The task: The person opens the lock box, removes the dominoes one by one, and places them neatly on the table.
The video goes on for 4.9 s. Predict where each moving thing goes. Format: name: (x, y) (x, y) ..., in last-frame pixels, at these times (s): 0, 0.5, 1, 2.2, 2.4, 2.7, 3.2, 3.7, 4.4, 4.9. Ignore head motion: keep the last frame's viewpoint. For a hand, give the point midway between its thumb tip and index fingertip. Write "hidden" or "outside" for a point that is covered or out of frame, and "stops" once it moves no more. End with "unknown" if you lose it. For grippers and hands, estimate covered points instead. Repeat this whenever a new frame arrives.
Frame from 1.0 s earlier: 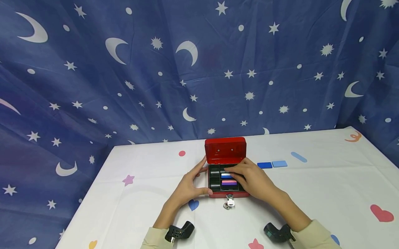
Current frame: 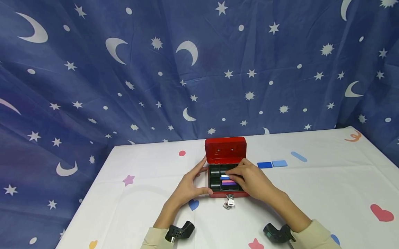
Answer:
white domino: (227, 176) (227, 176) (228, 175) (228, 175) (228, 175) (228, 175) (228, 175) (233, 168) (260, 151) (265, 154)
right hand: (227, 177) (227, 178) (227, 176) (228, 177) (227, 176) (228, 176) (228, 175) (236, 167) (262, 154) (267, 154)

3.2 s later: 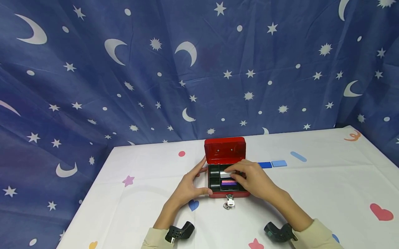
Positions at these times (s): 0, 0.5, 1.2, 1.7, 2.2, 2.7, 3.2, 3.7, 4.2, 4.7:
white domino: (227, 175) (233, 168) (259, 151) (265, 154) (268, 153) (264, 157) stops
right hand: (227, 175) (235, 167) (261, 154) (266, 153) (270, 152) (265, 156) (263, 158) (264, 158) (263, 156) (256, 155)

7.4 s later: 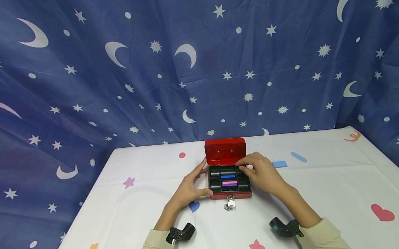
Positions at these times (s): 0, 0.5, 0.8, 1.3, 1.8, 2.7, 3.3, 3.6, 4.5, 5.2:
blue domino: (228, 176) (228, 176) (228, 176) (227, 179) (227, 179) (240, 165) (264, 151) (271, 150) (277, 153) (277, 158)
right hand: (238, 168) (230, 175) (229, 177) (228, 178) (228, 179) (241, 164) (265, 149) (271, 148) (279, 150) (279, 154)

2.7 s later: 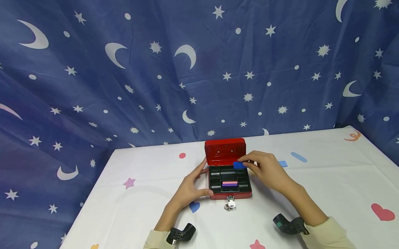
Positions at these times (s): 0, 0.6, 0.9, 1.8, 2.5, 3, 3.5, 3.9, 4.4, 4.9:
blue domino: (240, 165) (264, 151) (270, 150) (277, 153) (277, 157) stops
right hand: (241, 164) (265, 149) (271, 148) (279, 150) (279, 154) (278, 156) (278, 156) (279, 156) (277, 154) (267, 153)

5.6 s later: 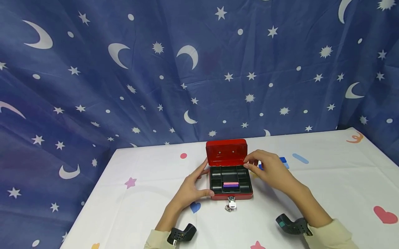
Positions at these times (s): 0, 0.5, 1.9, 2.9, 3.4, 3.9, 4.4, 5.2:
purple domino: (231, 186) (231, 186) (231, 186) (228, 186) (228, 185) (233, 180) (233, 180) (236, 179)
right hand: (244, 166) (237, 176) (228, 187) (229, 188) (229, 185) (235, 180) stops

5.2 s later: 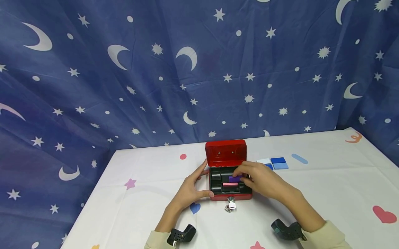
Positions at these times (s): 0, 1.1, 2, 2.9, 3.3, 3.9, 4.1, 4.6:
purple domino: (236, 179) (262, 165) (269, 178) stops
right hand: (237, 179) (264, 165) (271, 177) (270, 175) (270, 176) (270, 172) (267, 168) (259, 164)

